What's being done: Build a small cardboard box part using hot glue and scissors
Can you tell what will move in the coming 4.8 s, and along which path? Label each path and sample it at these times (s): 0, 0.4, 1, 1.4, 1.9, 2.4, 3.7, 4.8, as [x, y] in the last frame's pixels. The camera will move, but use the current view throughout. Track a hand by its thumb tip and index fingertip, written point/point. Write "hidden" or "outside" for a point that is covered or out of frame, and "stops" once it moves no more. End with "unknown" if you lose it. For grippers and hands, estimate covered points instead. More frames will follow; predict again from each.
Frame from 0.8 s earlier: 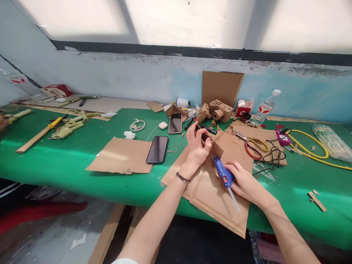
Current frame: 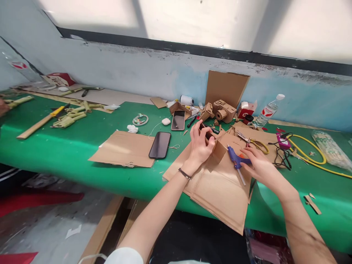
small folded cardboard box: [216, 147] [223, 142] [230, 140] [234, 138] [231, 138] [230, 140] [230, 141] [228, 137]
blue hot glue gun: [235, 159] [257, 157] stops
left hand: [210, 137]/[210, 133] [217, 130]/[215, 128] [228, 121]/[226, 122] [228, 127]/[225, 117] [230, 134]/[230, 127] [228, 132]/[228, 131] [226, 133]/[224, 136] [231, 138]/[213, 115]
right hand: [241, 161]/[236, 151] [224, 145]/[228, 156] [236, 139]/[240, 152] [244, 138]/[245, 151] [240, 142]/[238, 150] [238, 143]/[234, 148] [233, 145]/[231, 144] [238, 146]/[236, 151]

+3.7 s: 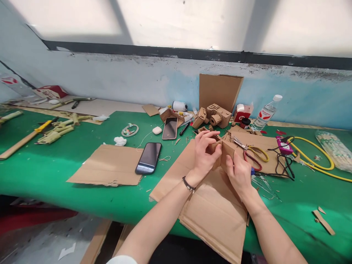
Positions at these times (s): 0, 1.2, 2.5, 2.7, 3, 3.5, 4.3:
left hand: [218, 144]/[215, 148] [225, 148]/[202, 124] [222, 147]/[210, 128] [220, 149]/[211, 128] [221, 147]/[211, 128] [223, 151]/[212, 128] [226, 152]/[217, 128]
right hand: [227, 157]/[225, 155] [232, 158]/[231, 163] [231, 159]/[231, 167] [233, 158]/[232, 165] [232, 159]/[231, 166] [235, 158]/[232, 163] [236, 156]/[231, 158]

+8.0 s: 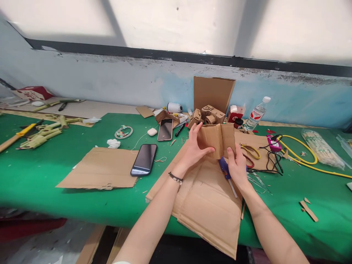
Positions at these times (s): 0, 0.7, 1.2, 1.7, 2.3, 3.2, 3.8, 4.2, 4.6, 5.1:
small folded cardboard box: [217, 140] [222, 139] [213, 142] [209, 143] [210, 143] [209, 141] [209, 143] [209, 144] [208, 143] [213, 145]
left hand: [216, 149]/[202, 123] [223, 152]/[217, 131] [207, 137]/[196, 130] [208, 138]/[193, 131] [211, 140]/[194, 128] [203, 135]/[192, 125] [205, 141]/[202, 128] [205, 141]/[202, 128] [204, 141]/[202, 128] [210, 146]/[205, 133]
right hand: [229, 148]/[226, 142] [233, 146]/[234, 139] [234, 143]/[232, 138] [222, 151]/[219, 146] [225, 155]/[220, 144] [218, 156]/[220, 145] [213, 162]/[210, 152] [212, 161]/[210, 151] [211, 161]/[209, 152] [220, 157]/[224, 142]

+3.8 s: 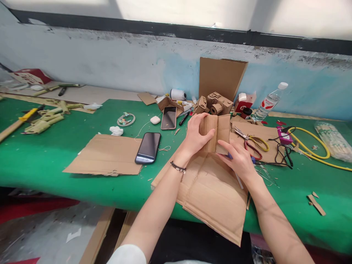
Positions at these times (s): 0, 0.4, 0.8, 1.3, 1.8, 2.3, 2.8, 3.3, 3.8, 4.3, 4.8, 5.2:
small folded cardboard box: [216, 133] [216, 133] [215, 133] [221, 135] [223, 142] [223, 142] [222, 142] [223, 137] [223, 135] [220, 137] [218, 138] [218, 140]
left hand: [212, 130]/[209, 116] [212, 131]/[209, 117] [211, 131]/[209, 116] [217, 136]/[213, 121] [218, 134]/[217, 137] [217, 133]/[215, 139] [216, 132]/[215, 140] [224, 133]/[210, 114] [223, 136]/[215, 119] [217, 129]/[213, 122] [216, 133]/[212, 125] [218, 133]/[212, 125]
right hand: [219, 152]/[217, 142] [218, 151]/[216, 142] [218, 152]/[216, 142] [228, 148]/[232, 132] [228, 147]/[226, 135] [226, 147]/[223, 137] [224, 148]/[220, 138] [234, 142]/[230, 140] [229, 145]/[225, 138] [226, 147]/[222, 135] [223, 148]/[220, 135] [222, 148]/[219, 136]

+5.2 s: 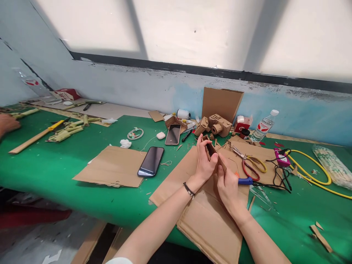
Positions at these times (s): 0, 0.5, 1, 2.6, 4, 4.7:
small folded cardboard box: [216, 158] [215, 157] [215, 155] [203, 162] stops
left hand: [215, 152]/[211, 144] [215, 152]/[211, 144] [217, 151]/[202, 133] [201, 150]/[209, 145] [207, 171]/[206, 141] [202, 149]/[204, 138]
right hand: [219, 166]/[217, 154] [219, 167]/[216, 154] [219, 166]/[218, 154] [207, 166]/[207, 154] [206, 144]/[206, 140] [206, 144]/[206, 140]

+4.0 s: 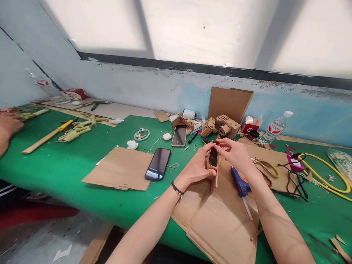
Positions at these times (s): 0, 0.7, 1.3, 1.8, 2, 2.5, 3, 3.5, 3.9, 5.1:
small folded cardboard box: [213, 164] [212, 166] [212, 168] [212, 168] [212, 167] [212, 166] [212, 165] [213, 165] [213, 167] [225, 173]
left hand: [218, 176]/[214, 143] [212, 153]/[213, 141] [207, 158]/[212, 159] [205, 163]/[211, 159] [206, 167]/[212, 160] [211, 168]/[211, 160] [207, 152]/[210, 139] [215, 170]/[216, 144] [217, 171]/[216, 145] [229, 181]/[219, 146]
right hand: [216, 147]/[215, 143] [216, 147]/[214, 143] [218, 148]/[208, 148] [217, 148]/[209, 149] [217, 148]/[209, 150] [217, 148]/[209, 150] [216, 147]/[211, 144] [215, 147]/[211, 145] [215, 147]/[210, 145] [228, 156]/[220, 148]

